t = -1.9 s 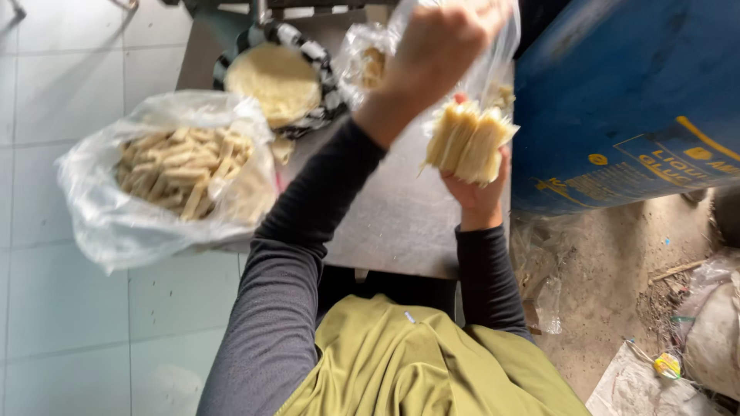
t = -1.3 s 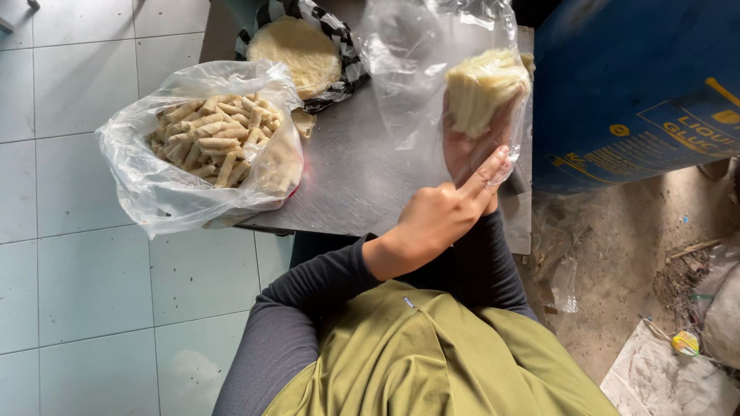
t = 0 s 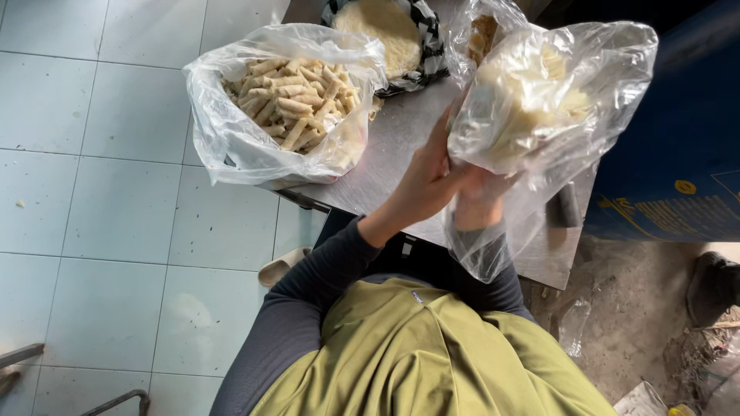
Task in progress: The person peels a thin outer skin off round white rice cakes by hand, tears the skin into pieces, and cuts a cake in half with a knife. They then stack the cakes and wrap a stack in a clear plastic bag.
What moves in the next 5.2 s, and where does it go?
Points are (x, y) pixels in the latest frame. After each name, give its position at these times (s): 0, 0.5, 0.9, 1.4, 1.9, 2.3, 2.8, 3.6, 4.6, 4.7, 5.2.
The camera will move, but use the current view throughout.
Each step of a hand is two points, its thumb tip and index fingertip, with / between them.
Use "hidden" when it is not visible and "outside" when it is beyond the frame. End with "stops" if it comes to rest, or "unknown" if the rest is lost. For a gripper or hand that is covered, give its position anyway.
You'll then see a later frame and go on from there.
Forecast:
stack of cut rice cake pieces: (530, 102) (507, 109) (501, 110) (439, 114) (395, 118) (392, 108) (394, 117) (387, 106) hidden hidden hidden
clear plastic bag: (541, 127) (495, 137) (496, 162) (472, 168) (432, 154) (447, 151) (416, 154) (398, 114) outside outside outside
thick stack of round rice cakes: (377, 35) (377, 35) (377, 35) (377, 35) (377, 35) (377, 35) (377, 35) outside (444, 8) (449, 10) (581, 38)
black and white checked plastic bag: (391, 44) (391, 44) (391, 44) (391, 44) (391, 44) (391, 44) (391, 44) (377, 20) (410, 49) stops
left hand: (475, 164)/(456, 101) (432, 149)/(427, 144) (412, 187)/(389, 133) (420, 188)/(428, 177) (389, 168)/(384, 152) (450, 172)/(434, 115) (452, 191)/(450, 154) (414, 132)/(426, 100) outside outside outside
right hand: (494, 135)/(496, 97) (513, 138)/(500, 100) (521, 135)/(490, 89) (457, 122)/(441, 106) (388, 113)/(400, 93) (400, 140)/(405, 99) (386, 73)/(388, 25) outside outside outside outside

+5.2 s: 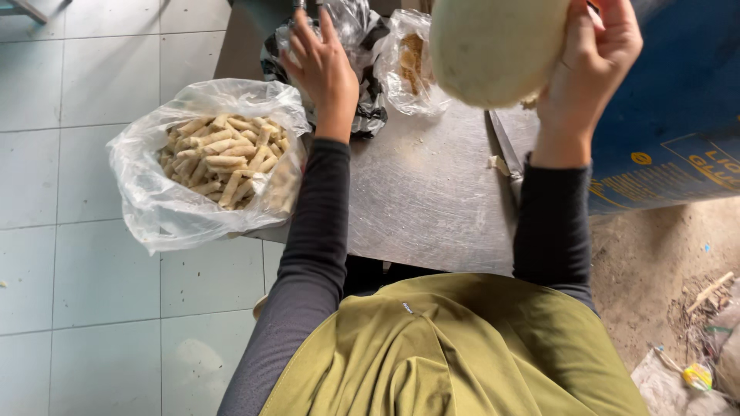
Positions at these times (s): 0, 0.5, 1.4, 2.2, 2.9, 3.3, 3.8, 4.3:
clear plastic bag: (341, 29) (327, 66) stops
thick stack of round rice cakes: (497, 44) (394, 175) hidden hidden (403, 185) (387, 186) (394, 189) (397, 195)
knife with dark handle: (506, 156) (506, 156) (375, 79) (362, 108) stops
left hand: (337, 27)/outside (349, 168)/(394, 155) unknown
right hand: outside (466, 195)/(487, 165) (365, 76)/(377, 39) (646, 188)/(652, 176) (404, 230)/(408, 212) (397, 218)/(395, 207) (395, 220)/(394, 199) (399, 230)/(402, 215)

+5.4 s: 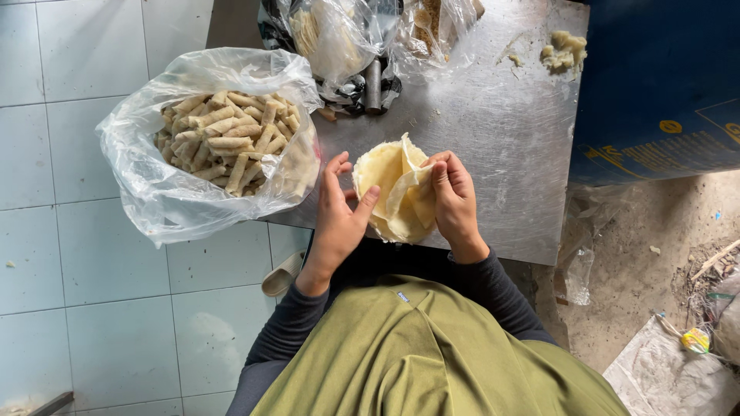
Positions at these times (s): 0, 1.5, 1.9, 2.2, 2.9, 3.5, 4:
thick stack of round rice cakes: (391, 194) (371, 172) stops
thin stack of round rice cake skins: (414, 179) (410, 152) (420, 157) (419, 156) (422, 167) (421, 182) (414, 176)
left hand: (372, 191)/(347, 161) (356, 160)/(432, 154) (389, 182)/(425, 158) (412, 191)/(429, 173) (406, 177)/(423, 156) (412, 186)/(421, 160) (406, 173)/(417, 157)
right hand: (441, 163)/(428, 171) (414, 202)/(424, 177) (430, 178)/(422, 176) (422, 186)/(424, 177) (438, 169)/(434, 166) (439, 164)/(442, 162) (448, 160)/(446, 150)

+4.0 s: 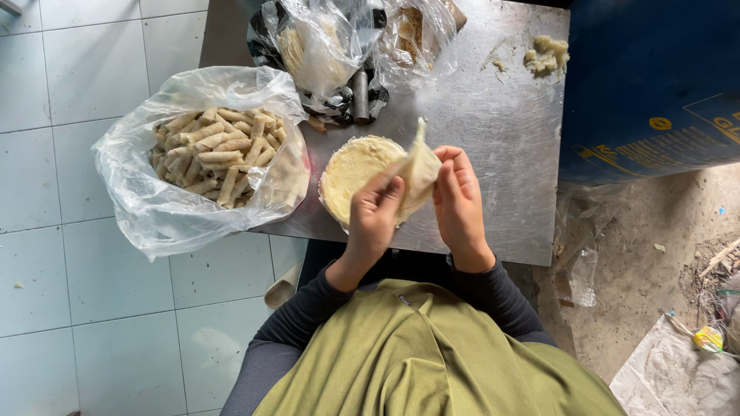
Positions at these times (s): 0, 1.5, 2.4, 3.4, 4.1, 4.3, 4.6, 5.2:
thin stack of round rice cake skins: (405, 183) (404, 198) (355, 159) hidden hidden hidden hidden hidden
thin round rice cake skin: (424, 171) (442, 187) (497, 142) (496, 159) (472, 170) (477, 167) (484, 161) (473, 165)
left hand: (396, 180)/(407, 163) (408, 185)/(414, 176) (315, 164)/(330, 146) (472, 142)/(479, 132) (448, 152)/(443, 148) (448, 141)/(447, 140) (460, 180)/(453, 166) (427, 208)/(432, 192)
right hand: (437, 165)/(435, 155) (447, 165)/(445, 152) (476, 169)/(478, 162) (521, 141)/(526, 139) (493, 156)/(496, 153) (502, 151)/(507, 150) (485, 177)/(498, 165) (484, 206)/(480, 195)

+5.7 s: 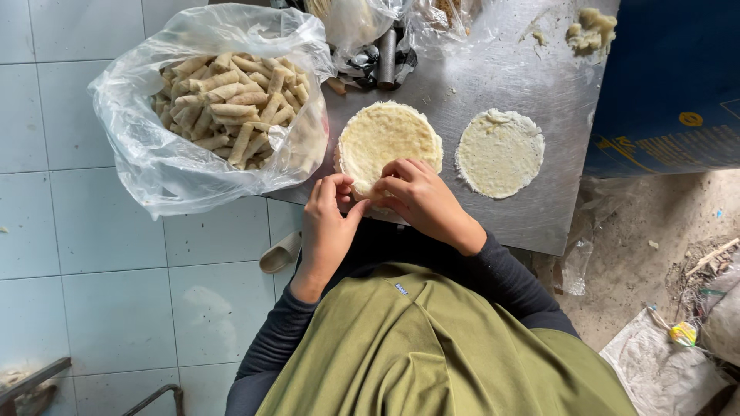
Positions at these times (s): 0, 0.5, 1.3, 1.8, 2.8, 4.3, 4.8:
thin round rice cake skin: hidden (383, 149) (363, 145) (400, 118) (553, 182) (523, 148) (513, 150)
left hand: (368, 200)/(350, 180) (378, 202)/(347, 180) (380, 169)/(339, 131) (362, 176)/(340, 142) (510, 165)/(511, 133) (368, 166)/(372, 146) (367, 188)/(372, 183)
right hand: (378, 204)/(377, 190) (386, 191)/(387, 184) (376, 181)/(358, 145) (404, 97)/(403, 102) (550, 152)/(552, 137) (466, 187)/(464, 178) (406, 193)/(400, 183)

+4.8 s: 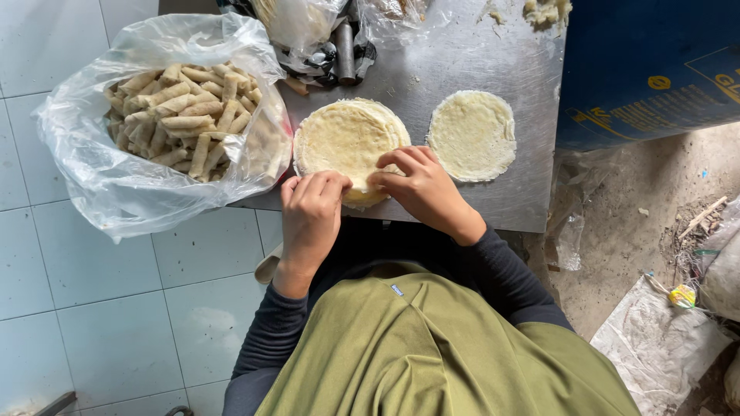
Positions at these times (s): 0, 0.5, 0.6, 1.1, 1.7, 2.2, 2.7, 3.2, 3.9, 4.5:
thin round rice cake skin: hidden (375, 137) (376, 137) (399, 164) (410, 185) (515, 145) (491, 179) (477, 128) (472, 134) (475, 135)
thin round rice cake skin: hidden hidden hidden (376, 151) (381, 181) (341, 149) (334, 144) (334, 144) (334, 144) (341, 138)
left hand: (344, 187)/(347, 182) (400, 189)/(378, 163) (403, 193)/(384, 162) (380, 174)/(380, 164) (382, 167)/(383, 165) (310, 140)/(308, 133) (472, 211)/(486, 119) (454, 142)/(459, 145) (433, 163)/(439, 163) (368, 160)/(367, 155)
right hand: (383, 188)/(376, 178) (399, 172)/(394, 166) (401, 170)/(396, 165) (422, 163)/(422, 159) (421, 161)/(412, 152) (555, 116)/(541, 115) (504, 156)/(503, 151) (501, 153)/(492, 153) (490, 182)/(475, 171) (395, 167)/(395, 154)

